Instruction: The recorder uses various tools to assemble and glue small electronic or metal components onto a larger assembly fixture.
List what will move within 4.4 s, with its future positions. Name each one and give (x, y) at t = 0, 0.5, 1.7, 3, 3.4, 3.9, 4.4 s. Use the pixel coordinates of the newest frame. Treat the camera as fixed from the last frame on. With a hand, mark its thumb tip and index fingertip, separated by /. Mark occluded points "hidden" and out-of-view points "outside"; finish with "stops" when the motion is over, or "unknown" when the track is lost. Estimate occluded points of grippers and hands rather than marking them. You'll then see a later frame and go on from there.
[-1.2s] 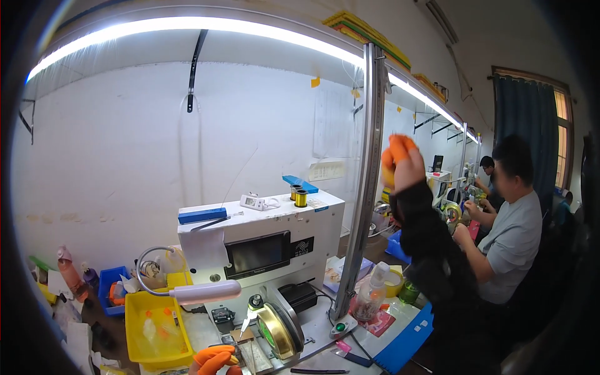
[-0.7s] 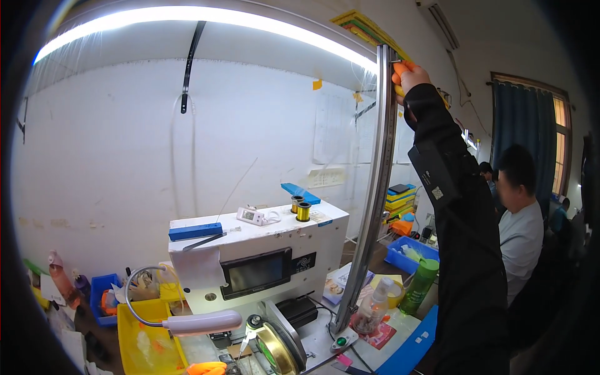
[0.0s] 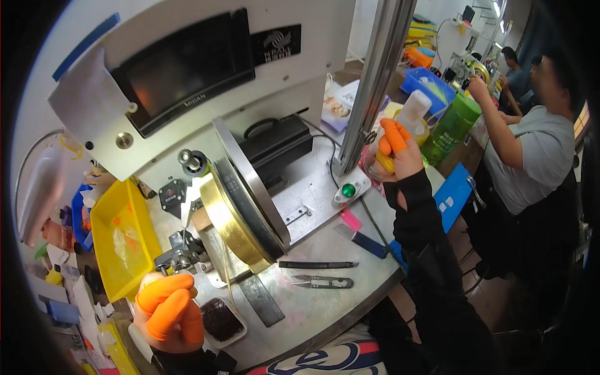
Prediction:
left hand: (189, 297)/(188, 293) (205, 299)/(198, 291) (248, 220)/(250, 196) (182, 286)/(169, 263) (118, 251)/(107, 222) (194, 248)/(200, 228) (242, 337)/(247, 333)
right hand: (393, 122)/(385, 122) (373, 157)/(363, 158) (304, 170)/(281, 161) (288, 332)/(270, 313) (183, 264)/(177, 236) (197, 224)/(195, 215) (225, 269)/(209, 264)

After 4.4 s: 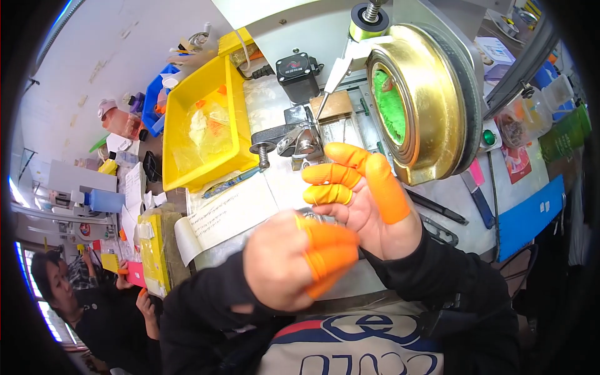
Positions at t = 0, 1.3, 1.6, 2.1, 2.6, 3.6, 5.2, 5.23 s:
thin pale fishing line: hidden (341, 157) (349, 156) (329, 151) (333, 196) (332, 186) (391, 246) (394, 247)
left hand: (334, 261)/(350, 257) (355, 277)/(367, 272) (348, 277)/(360, 267) (339, 281)/(356, 274) (256, 156)/(275, 145) (342, 194)/(308, 129) (367, 229)/(389, 213) (371, 232)/(395, 214)
right hand: (362, 159)/(332, 150) (350, 227)/(331, 203) (357, 221)/(340, 200) (335, 124)/(314, 124) (332, 118)/(326, 119) (326, 121)/(325, 124) (382, 287)/(372, 274) (384, 287)/(374, 273)

